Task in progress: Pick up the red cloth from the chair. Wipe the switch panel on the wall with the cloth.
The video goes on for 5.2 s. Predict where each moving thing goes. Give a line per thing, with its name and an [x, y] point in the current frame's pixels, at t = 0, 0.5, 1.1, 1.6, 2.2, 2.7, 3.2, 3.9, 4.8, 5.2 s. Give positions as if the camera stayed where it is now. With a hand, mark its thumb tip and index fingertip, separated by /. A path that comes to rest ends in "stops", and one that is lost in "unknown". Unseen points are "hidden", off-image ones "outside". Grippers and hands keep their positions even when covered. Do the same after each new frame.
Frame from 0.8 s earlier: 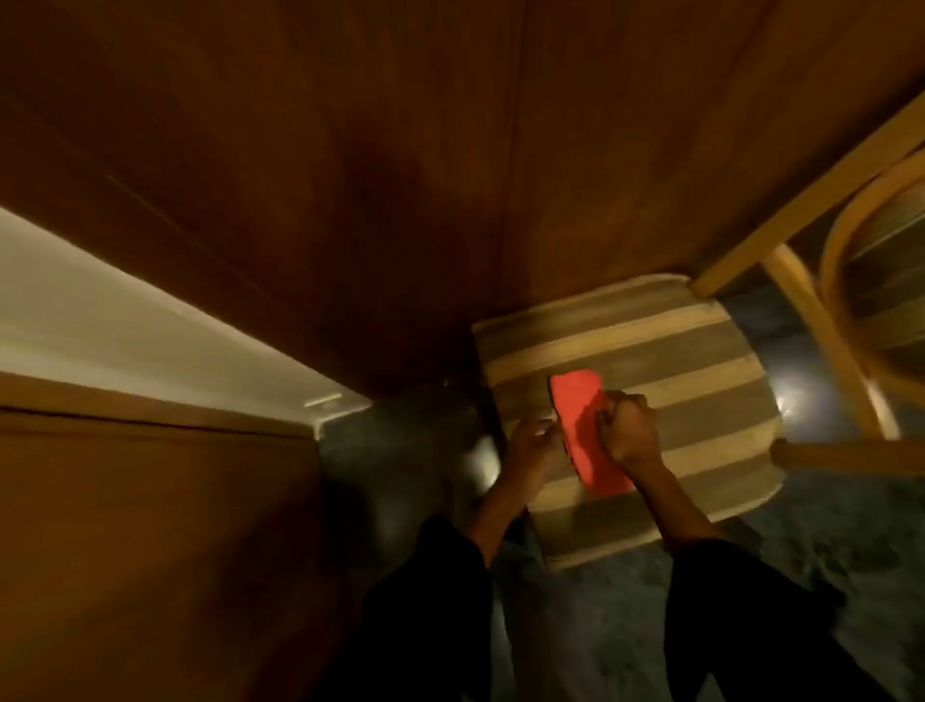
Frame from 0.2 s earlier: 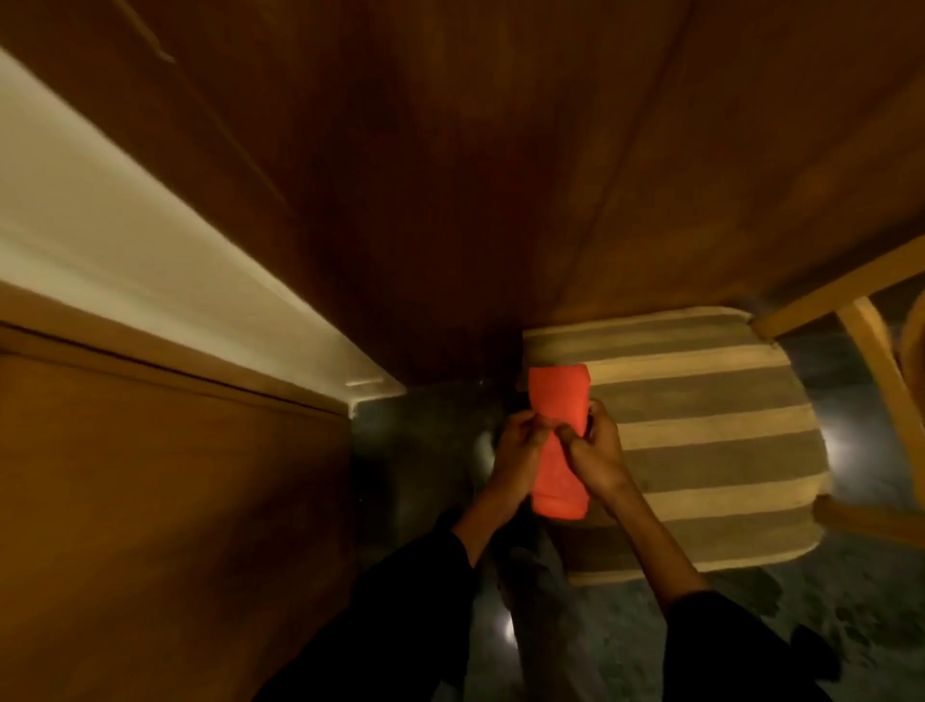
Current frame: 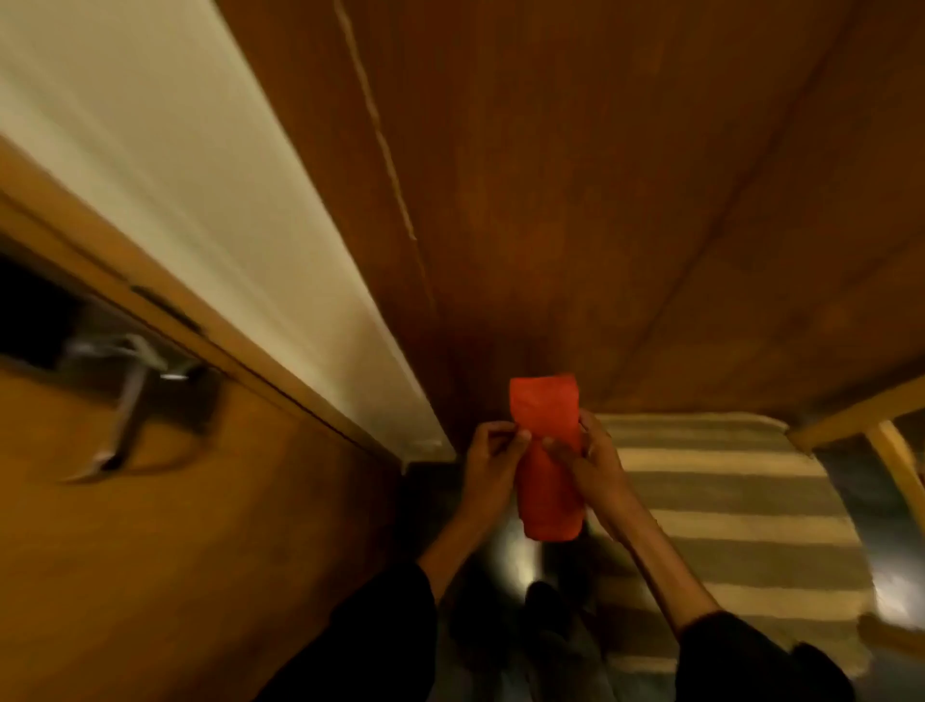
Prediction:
red cloth: [548, 457] outside hidden hidden outside outside outside outside outside hidden
left hand: [525, 438]/[518, 433] outside unknown
right hand: [548, 446]/[554, 423] outside unknown

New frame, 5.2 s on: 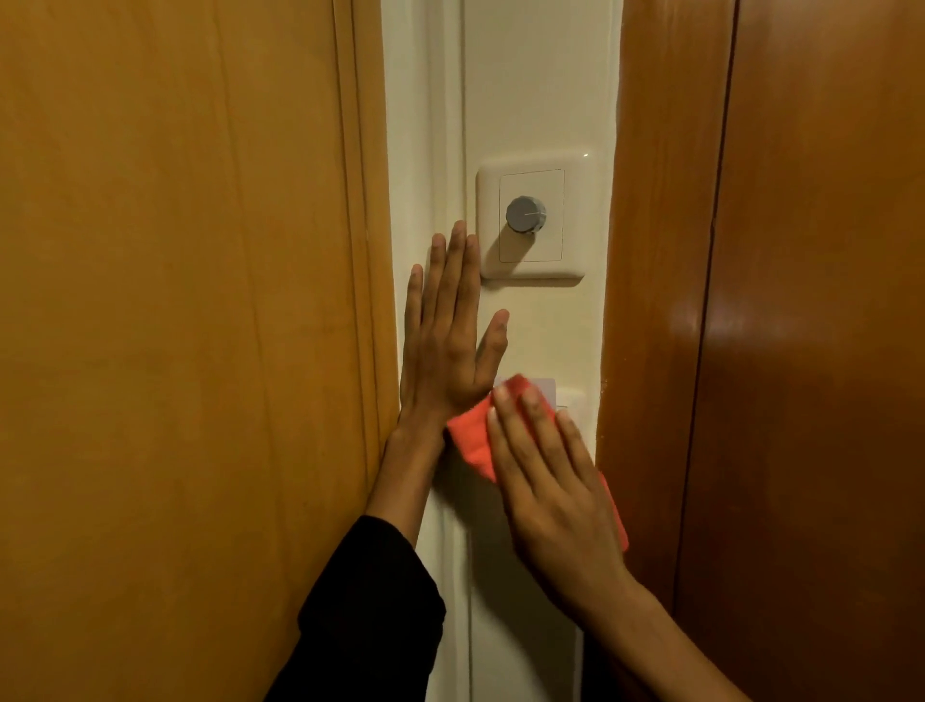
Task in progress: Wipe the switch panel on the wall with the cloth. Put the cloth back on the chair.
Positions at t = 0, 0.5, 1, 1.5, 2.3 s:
red cloth: [512, 446] [510, 474] [524, 486] [672, 625] outside
left hand: [502, 303]/[466, 240] [500, 303]/[467, 238] [497, 306]/[466, 241] [472, 445]/[460, 399] outside
right hand: [534, 463]/[505, 403] [531, 496]/[499, 435] [542, 508]/[501, 453] [683, 604]/[679, 516] outside

